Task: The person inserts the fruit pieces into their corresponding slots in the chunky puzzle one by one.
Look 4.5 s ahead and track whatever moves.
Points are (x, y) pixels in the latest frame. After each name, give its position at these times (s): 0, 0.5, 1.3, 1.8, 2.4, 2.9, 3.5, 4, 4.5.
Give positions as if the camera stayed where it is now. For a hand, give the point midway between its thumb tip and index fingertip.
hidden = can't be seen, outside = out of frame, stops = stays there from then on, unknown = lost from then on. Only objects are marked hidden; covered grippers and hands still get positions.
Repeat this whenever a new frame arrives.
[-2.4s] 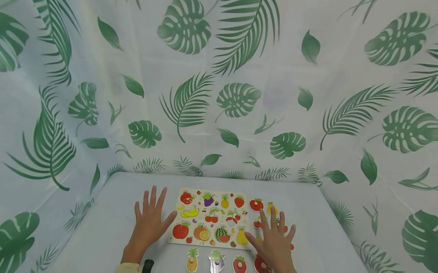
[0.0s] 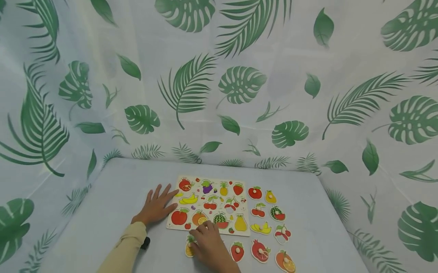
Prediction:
pineapple puzzle piece: (190, 248) (187, 249) (188, 247) (212, 209) (224, 176) (223, 183) (221, 188) stops
right hand: (198, 238) (195, 250) (197, 244) (220, 206) (231, 174) (231, 180) (229, 187) stops

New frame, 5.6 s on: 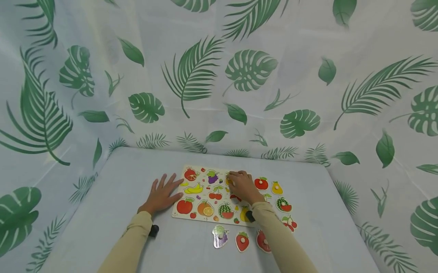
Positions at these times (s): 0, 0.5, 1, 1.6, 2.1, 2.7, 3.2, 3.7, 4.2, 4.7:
purple eggplant puzzle piece: (220, 237) (220, 237) (220, 237) (220, 237) (218, 236) (220, 228) (222, 199) (219, 176) (216, 166) (212, 169)
right hand: (234, 180) (241, 183) (243, 205) (228, 231) (226, 236) (229, 228) (230, 199) (226, 175) (224, 166) (221, 168)

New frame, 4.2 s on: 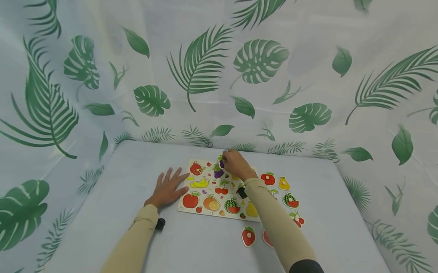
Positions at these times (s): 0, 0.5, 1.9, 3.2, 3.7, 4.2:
purple eggplant puzzle piece: (222, 162) (218, 165) (216, 171) stops
right hand: (231, 162) (227, 164) (224, 171) (240, 178) (261, 200) (262, 224)

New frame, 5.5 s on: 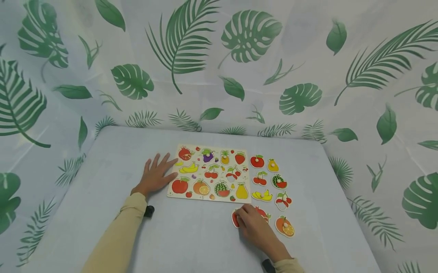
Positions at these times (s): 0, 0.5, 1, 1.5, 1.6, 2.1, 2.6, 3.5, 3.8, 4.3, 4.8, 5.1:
strawberry puzzle piece: (237, 218) (236, 216) (241, 191) (244, 164) (244, 159) (243, 144) (240, 153) (238, 157) stops
right hand: (244, 218) (243, 215) (248, 191) (253, 164) (252, 159) (251, 144) (249, 152) (246, 158) (246, 157) (246, 157) (246, 152) (250, 153)

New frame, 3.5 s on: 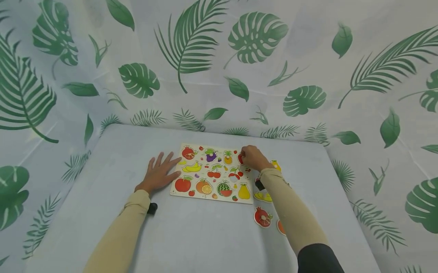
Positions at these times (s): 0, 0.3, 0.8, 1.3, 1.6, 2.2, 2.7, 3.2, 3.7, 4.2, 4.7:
right hand: (249, 158) (249, 158) (249, 157) (250, 153) (253, 154) (266, 175) (272, 193) (267, 209) (267, 217) (267, 218) (267, 215)

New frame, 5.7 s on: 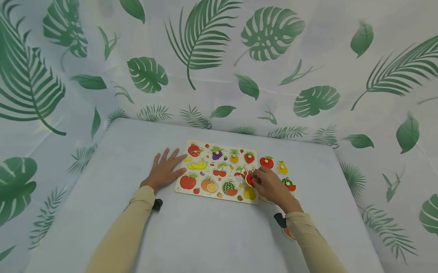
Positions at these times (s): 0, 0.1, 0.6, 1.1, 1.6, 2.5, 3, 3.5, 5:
pomegranate puzzle piece: (252, 178) (249, 175) (235, 161) (220, 150) (201, 146) (191, 149) stops
right hand: (258, 181) (256, 178) (240, 163) (227, 152) (208, 147) (199, 149) (199, 149) (199, 150) (219, 151)

